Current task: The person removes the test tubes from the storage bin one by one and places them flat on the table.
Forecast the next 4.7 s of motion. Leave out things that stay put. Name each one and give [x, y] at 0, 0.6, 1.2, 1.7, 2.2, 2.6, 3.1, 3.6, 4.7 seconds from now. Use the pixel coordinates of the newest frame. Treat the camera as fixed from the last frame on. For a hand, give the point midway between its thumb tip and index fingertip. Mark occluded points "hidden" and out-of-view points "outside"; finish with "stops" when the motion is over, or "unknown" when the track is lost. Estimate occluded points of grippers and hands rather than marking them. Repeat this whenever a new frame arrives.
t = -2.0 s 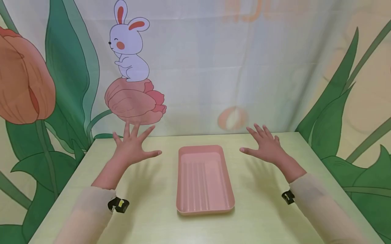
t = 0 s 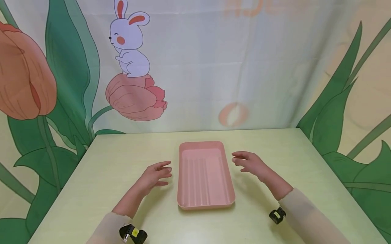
clear glass test tube: [222, 179] [222, 179] [222, 179] [222, 179] [222, 179] [220, 180] [216, 180] [214, 180] [213, 181]
left hand: [170, 161] [173, 167] [176, 170] stops
right hand: [224, 153] [219, 153] [215, 154] [212, 157] [211, 159] [207, 159] [205, 161] [203, 163] [204, 168]

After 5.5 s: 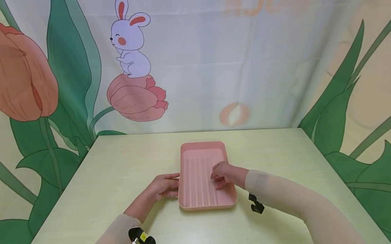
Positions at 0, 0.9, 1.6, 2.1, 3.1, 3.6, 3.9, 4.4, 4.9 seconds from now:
clear glass test tube: [214, 181] [214, 181] [214, 181] [214, 180] [214, 169] [218, 163] [223, 157] [231, 154] [236, 152]
right hand: [206, 169] [206, 169] [206, 169] [205, 168] [207, 157] [209, 150] [213, 144] [220, 140] [225, 141]

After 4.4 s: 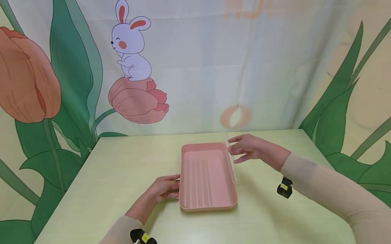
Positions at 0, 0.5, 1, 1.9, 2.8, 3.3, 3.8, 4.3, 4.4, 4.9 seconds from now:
clear glass test tube: [231, 158] [237, 156] [239, 157] [239, 167] [238, 176] stops
right hand: [220, 144] [226, 144] [227, 145] [228, 156] [227, 162] [227, 163] stops

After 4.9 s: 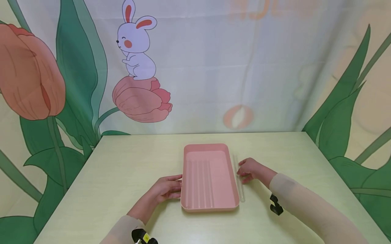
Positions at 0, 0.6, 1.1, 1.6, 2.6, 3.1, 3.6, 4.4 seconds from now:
right hand: [228, 166] [231, 162] [236, 152] [236, 142] [213, 147] [207, 152] [202, 156] [202, 162]

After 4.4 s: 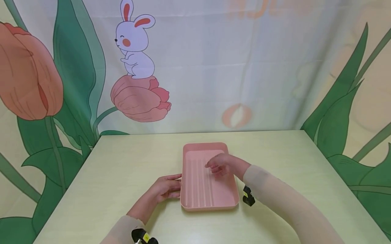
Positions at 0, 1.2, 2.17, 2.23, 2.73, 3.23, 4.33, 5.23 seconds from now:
clear glass test tube: [210, 182] [209, 182] [210, 181] [211, 181] [212, 176] hidden [220, 164] [230, 158]

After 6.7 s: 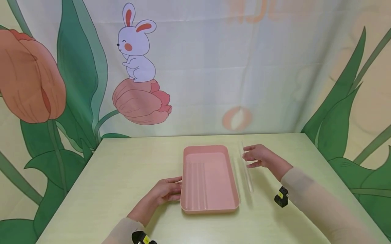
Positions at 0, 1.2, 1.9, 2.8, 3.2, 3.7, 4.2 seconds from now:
clear glass test tube: [246, 167] [241, 177] stops
right hand: [233, 149] [229, 158] [230, 160] [228, 161] [230, 159] [233, 156] [236, 144]

